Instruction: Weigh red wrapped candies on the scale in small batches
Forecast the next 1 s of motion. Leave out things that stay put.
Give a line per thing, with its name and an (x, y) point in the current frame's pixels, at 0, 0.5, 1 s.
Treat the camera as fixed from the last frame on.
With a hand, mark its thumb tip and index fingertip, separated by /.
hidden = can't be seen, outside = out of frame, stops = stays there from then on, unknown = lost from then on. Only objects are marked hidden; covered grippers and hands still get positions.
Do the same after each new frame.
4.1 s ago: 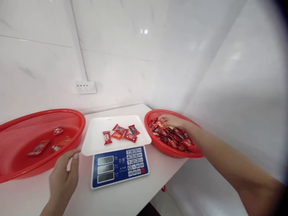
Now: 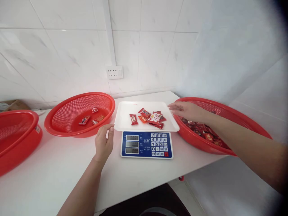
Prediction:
right hand: (172, 111)/(167, 108) (174, 114)/(168, 110) (180, 144)/(178, 140)

